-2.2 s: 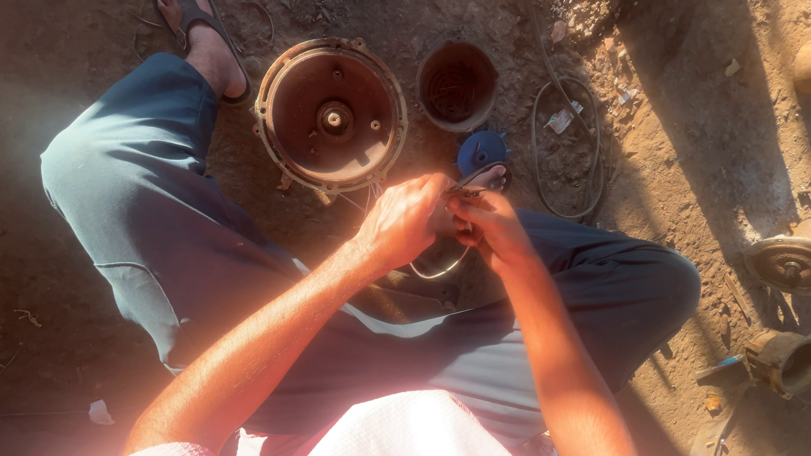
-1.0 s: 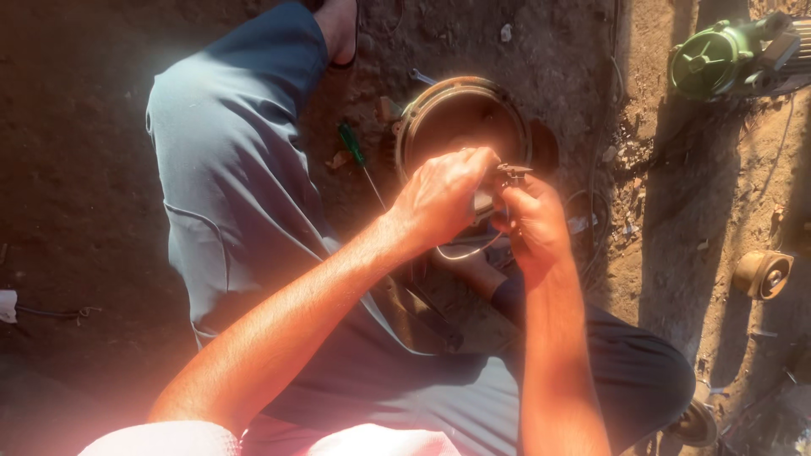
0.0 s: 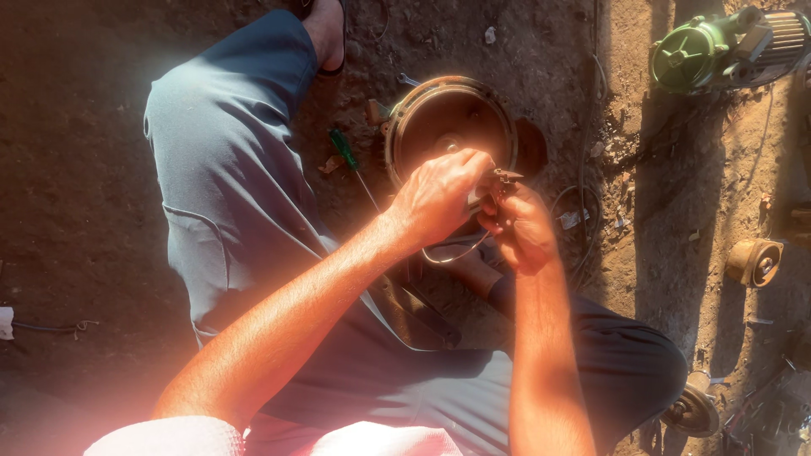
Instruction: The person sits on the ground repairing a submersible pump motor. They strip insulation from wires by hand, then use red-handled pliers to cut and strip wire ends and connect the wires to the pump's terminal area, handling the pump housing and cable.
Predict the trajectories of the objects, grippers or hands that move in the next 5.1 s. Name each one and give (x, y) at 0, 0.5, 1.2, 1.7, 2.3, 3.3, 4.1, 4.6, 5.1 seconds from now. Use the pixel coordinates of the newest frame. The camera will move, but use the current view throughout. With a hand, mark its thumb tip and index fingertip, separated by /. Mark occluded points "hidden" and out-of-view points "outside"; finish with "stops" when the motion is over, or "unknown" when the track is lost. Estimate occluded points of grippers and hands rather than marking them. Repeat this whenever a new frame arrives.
dark reddish-brown terminal plate: (503, 177) (503, 180) (496, 177) (499, 179) (479, 165) (502, 179) (484, 168) (465, 139) (465, 152)
thin pale lead wire: (446, 261) (447, 261) (446, 260) (444, 259) (454, 271) (454, 241) (469, 302) (447, 268) (436, 270)
left hand: (473, 193)/(481, 174) (471, 194)/(482, 174) (463, 196)/(475, 170) (475, 197)/(481, 176) (465, 175)/(467, 160) (480, 197)/(490, 170) (483, 183)/(489, 168) (459, 153)/(462, 139) (455, 166)/(461, 157)
right hand: (496, 189)/(487, 181) (496, 192)/(490, 182) (487, 191)/(480, 180) (486, 191)/(484, 183) (478, 190)/(475, 180) (486, 180)/(485, 173) (498, 192)/(499, 183) (498, 189)/(497, 180) (493, 200)/(488, 181)

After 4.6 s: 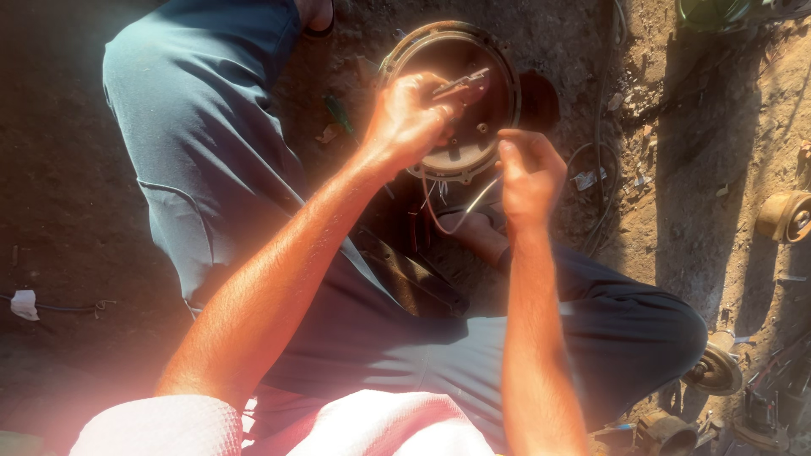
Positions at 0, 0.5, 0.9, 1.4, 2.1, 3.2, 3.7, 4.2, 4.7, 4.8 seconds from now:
dark reddish-brown terminal plate: (463, 89) (465, 103) (495, 140) (497, 164) (501, 162) (480, 135) (535, 158) (539, 144) (531, 127) (528, 122)
thin pale lead wire: (450, 232) (437, 234) (471, 269) (452, 257) (459, 230) (476, 204) (493, 211) (510, 218) (503, 211) (502, 209)
red-handled pliers: hidden hidden hidden hidden hidden hidden (565, 245) (531, 248) (503, 228) (503, 229)
left hand: (456, 104)/(460, 89) (454, 120)/(461, 110) (494, 162)/(497, 147) (497, 183)/(496, 171) (490, 175)/(498, 160) (467, 149)/(484, 133) (530, 168)/(538, 149) (534, 160)/(539, 145) (523, 144)/(522, 129) (521, 138)/(522, 121)
right hand: (503, 144)/(502, 134) (497, 156)/(491, 135) (531, 175)/(536, 166) (498, 192)/(504, 184) (513, 202)/(508, 199) (432, 181)/(432, 179) (559, 269)/(554, 256) (526, 285)/(522, 257) (476, 249)/(495, 221) (475, 250)/(497, 223)

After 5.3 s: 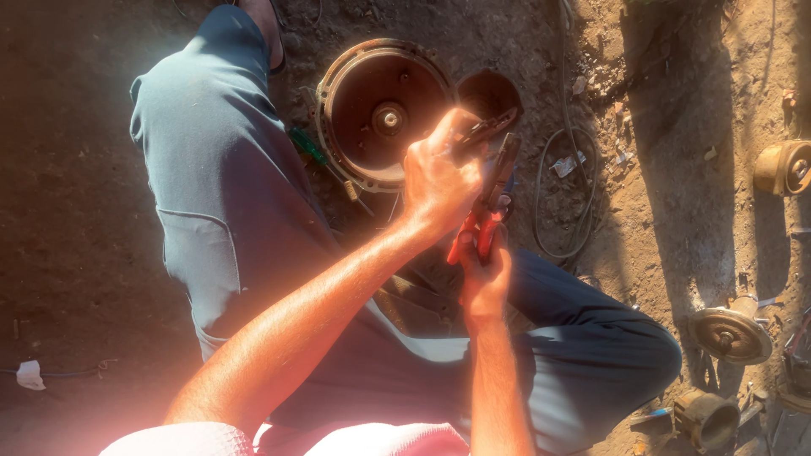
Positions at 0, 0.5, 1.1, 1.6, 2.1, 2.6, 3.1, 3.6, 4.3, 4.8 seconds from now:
dark reddish-brown terminal plate: (488, 128) (486, 132) (488, 132) (491, 134) (500, 145) (499, 149) (505, 159) (503, 175) (516, 172) (507, 161)
red-handled pliers: (487, 209) (485, 209) (486, 211) (490, 214) (504, 217) (497, 218) (494, 227) (504, 247) (516, 250) (495, 232)
left hand: (476, 145)/(477, 119) (482, 151)/(482, 126) (479, 152)/(480, 120) (477, 157)/(483, 131) (481, 168)/(497, 143) (480, 166)/(495, 141) (499, 171)/(501, 147) (495, 177)/(506, 162) (508, 175)/(518, 159) (486, 177)/(503, 154)
right hand: (464, 231)/(469, 209) (471, 229)/(470, 212) (469, 224)/(470, 204) (458, 229)/(474, 216) (469, 239)/(485, 232) (462, 241)/(479, 226) (462, 245)/(477, 239) (493, 271)/(485, 268) (501, 281)/(485, 252) (481, 256)/(481, 231)

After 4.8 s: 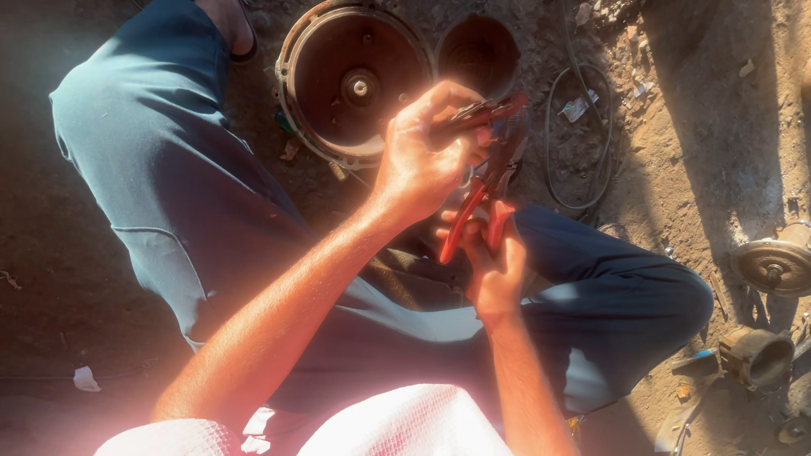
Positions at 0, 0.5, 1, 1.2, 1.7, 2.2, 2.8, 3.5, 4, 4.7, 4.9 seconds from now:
left hand: (464, 136)/(479, 108) (467, 132)/(480, 100) (471, 132)/(482, 98) (472, 130)/(483, 98) (485, 134)/(483, 111) (474, 133)/(475, 109) (470, 125)/(474, 101) (468, 126)/(474, 102) (466, 134)/(475, 105) (474, 130)/(472, 104) (475, 129)/(474, 105)
right hand: (473, 222)/(474, 195) (472, 215)/(482, 186) (472, 211)/(479, 186) (472, 212)/(478, 187) (463, 211)/(465, 211) (480, 210)/(491, 207) (476, 216)/(465, 212) (483, 219)/(460, 212) (474, 200)/(485, 197) (477, 222)/(473, 203) (477, 218)/(472, 200)

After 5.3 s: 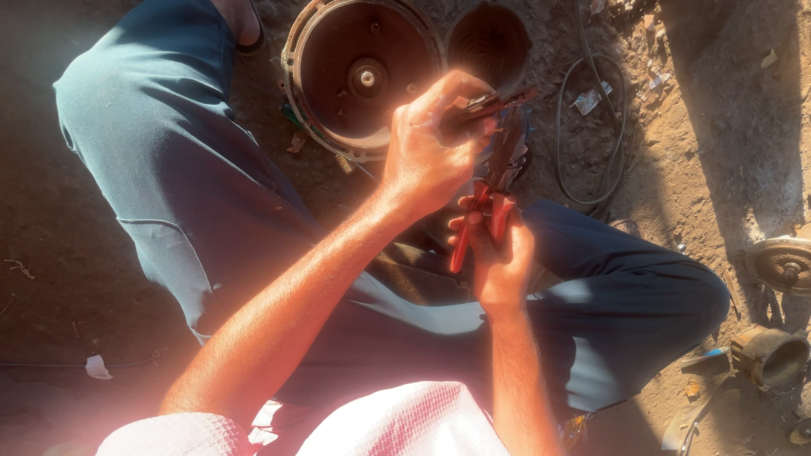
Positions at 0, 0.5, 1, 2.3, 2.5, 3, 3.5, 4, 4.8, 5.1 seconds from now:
dark reddish-brown terminal plate: (494, 104) (493, 104) (493, 111) (486, 108) (485, 107) (469, 101) (474, 108) (491, 121) (495, 128) (497, 124)
thin pale lead wire: hidden hidden hidden (464, 172) (462, 176) (456, 189) (461, 191) (468, 233) (475, 261) (474, 262)
red-handled pliers: (490, 194) (491, 193) (489, 201) (457, 232) hidden hidden hidden hidden hidden hidden
left hand: (487, 124)/(487, 95) (487, 122)/(487, 97) (492, 125)/(487, 103) (472, 129)/(488, 105) (473, 126)/(488, 104) (480, 113)/(482, 92) (476, 126)/(476, 107) (483, 143)/(486, 128) (489, 146)/(494, 131) (485, 146)/(491, 133)
right hand: (474, 212)/(476, 192) (477, 211)/(479, 189) (473, 217)/(464, 206) (434, 214)/(441, 215) (418, 201)/(431, 196) (435, 140)/(436, 151) (479, 145)/(483, 138) (538, 148)/(531, 145) (508, 153)/(509, 148) (508, 152)/(511, 150)

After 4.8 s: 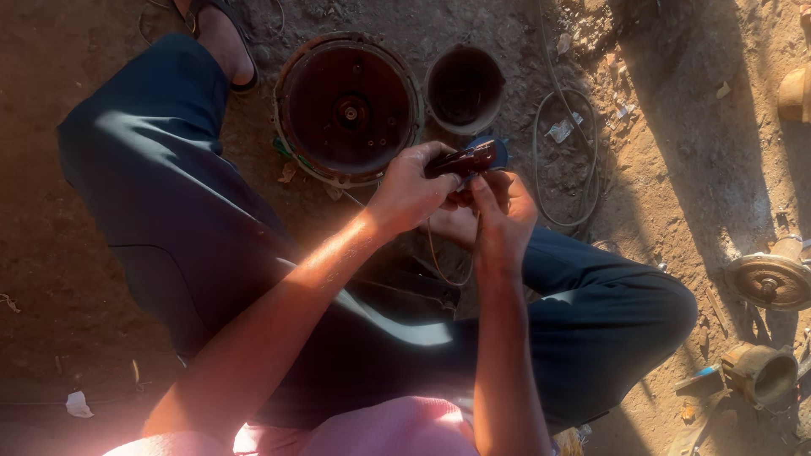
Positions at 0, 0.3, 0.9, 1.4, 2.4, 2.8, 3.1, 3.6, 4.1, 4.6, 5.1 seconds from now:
dark reddish-brown terminal plate: (465, 160) (467, 157) (472, 157) (472, 162) (457, 144) (312, 45) (315, 41) (333, 43) (334, 53) (343, 55) (385, 87)
thin pale lead wire: (452, 284) (452, 285) (453, 283) (450, 292) (447, 278) (379, 189) (379, 195) (384, 205) (370, 210) (380, 209) (419, 243)
left hand: (459, 177)/(465, 162) (456, 176)/(462, 165) (455, 174)/(458, 166) (462, 180)/(454, 177) (447, 147)/(447, 145) (311, 62)/(309, 47) (314, 60)/(314, 34) (327, 59)/(334, 58) (331, 71)/(335, 67) (336, 73)/(340, 67) (391, 101)/(397, 98)
right hand: (479, 183)/(480, 178) (479, 181)/(481, 179) (476, 180)/(480, 184) (465, 184)/(472, 188) (476, 178)/(473, 173) (396, 142)/(396, 135) (384, 138)/(394, 131) (384, 141)/(391, 131) (372, 146)/(387, 137) (403, 107)/(400, 103) (404, 105)/(408, 104)

